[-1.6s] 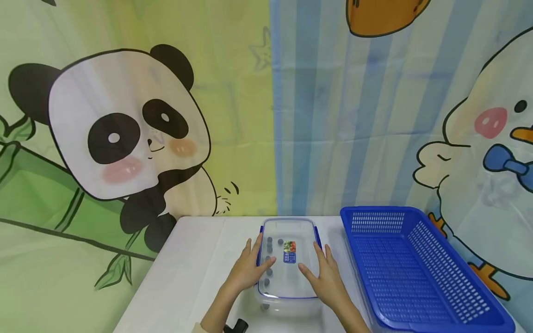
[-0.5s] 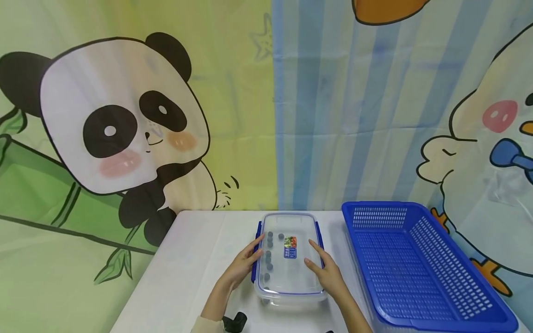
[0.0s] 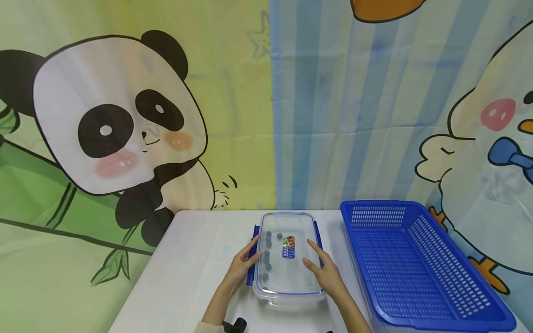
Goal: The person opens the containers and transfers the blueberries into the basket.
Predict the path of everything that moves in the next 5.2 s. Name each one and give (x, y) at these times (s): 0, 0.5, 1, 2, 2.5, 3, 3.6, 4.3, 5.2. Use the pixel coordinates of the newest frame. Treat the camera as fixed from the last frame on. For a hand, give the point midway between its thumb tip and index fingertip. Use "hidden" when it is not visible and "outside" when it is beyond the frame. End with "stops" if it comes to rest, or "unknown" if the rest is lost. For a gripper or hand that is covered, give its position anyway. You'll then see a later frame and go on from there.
clear plastic lid with blue trim and label: (288, 253) (288, 253) (288, 253) (288, 253) (288, 253) (289, 252) (288, 252) (288, 251) (278, 239)
left hand: (258, 245) (262, 246) (262, 247) (263, 248) (263, 247) (261, 247) (260, 246) (260, 245) (244, 235)
right hand: (304, 250) (306, 248) (312, 249) (311, 251) (310, 253) (314, 251) (313, 252) (314, 250) (307, 238)

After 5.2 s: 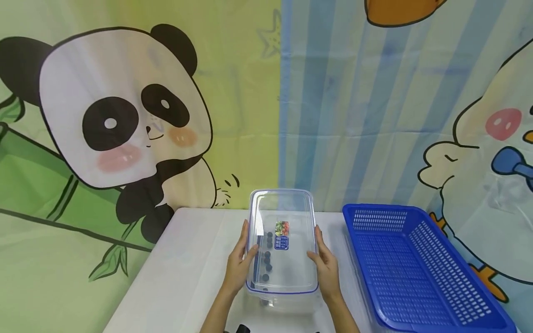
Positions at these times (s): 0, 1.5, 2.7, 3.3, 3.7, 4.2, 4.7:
clear plastic lid with blue trim and label: (281, 240) (201, 258) stops
left hand: (248, 235) (176, 251) (205, 236) (257, 248) stops
right hand: (310, 240) (223, 260) (212, 280) (277, 270) (273, 291) (269, 293) (267, 294)

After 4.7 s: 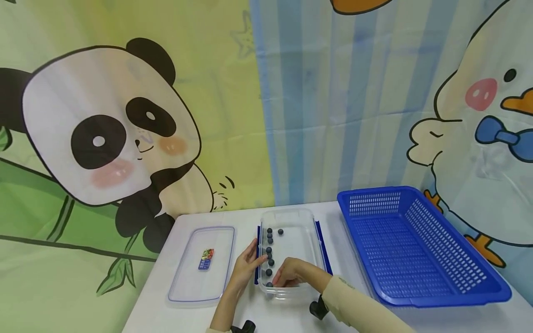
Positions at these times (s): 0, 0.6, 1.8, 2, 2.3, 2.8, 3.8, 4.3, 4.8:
blueberry: (270, 285) (270, 285) (268, 285) (270, 284) (292, 252) (378, 229) (385, 254) stops
right hand: (272, 289) (271, 290) (270, 291) (271, 284) (293, 253) (380, 231) (387, 253) (388, 231) (309, 240)

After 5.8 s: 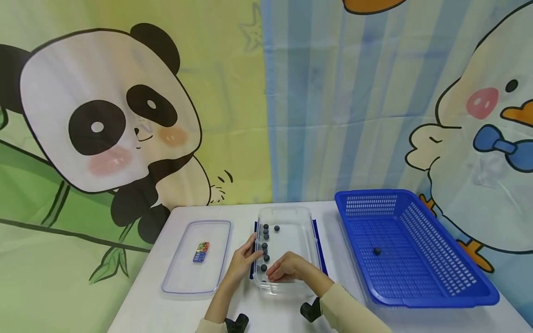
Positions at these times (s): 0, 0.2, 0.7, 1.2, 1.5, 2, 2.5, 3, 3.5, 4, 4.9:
blueberry: (264, 282) (264, 282) hidden hidden hidden (264, 282) (263, 280) (287, 250) (375, 240) (384, 265) hidden
right hand: (268, 279) (267, 281) (264, 285) (263, 284) (263, 284) (262, 283) (263, 282) (288, 248) (375, 240) (389, 262) (289, 247)

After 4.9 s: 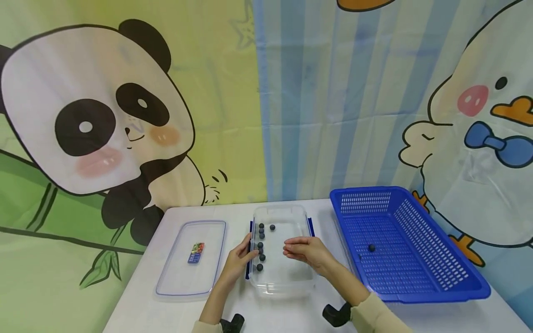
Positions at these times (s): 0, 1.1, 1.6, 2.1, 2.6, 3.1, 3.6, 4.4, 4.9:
blueberry: (259, 267) (259, 267) (259, 267) (259, 264) (307, 226) (371, 228) (365, 234) stops
right hand: (285, 246) (262, 264) (258, 267) (258, 263) (308, 226) (372, 227) (380, 232) (293, 214) (264, 233)

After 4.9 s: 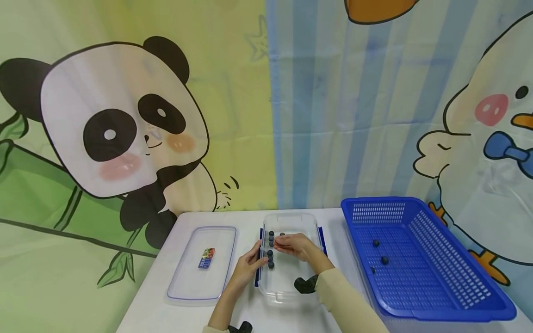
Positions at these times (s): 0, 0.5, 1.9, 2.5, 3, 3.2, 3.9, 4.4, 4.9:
blueberry: (271, 265) (271, 265) (269, 266) (271, 252) (329, 223) (365, 228) (373, 254) stops
right hand: (274, 240) (274, 258) (266, 263) (272, 250) (331, 223) (368, 229) (397, 252) (353, 219) (283, 228)

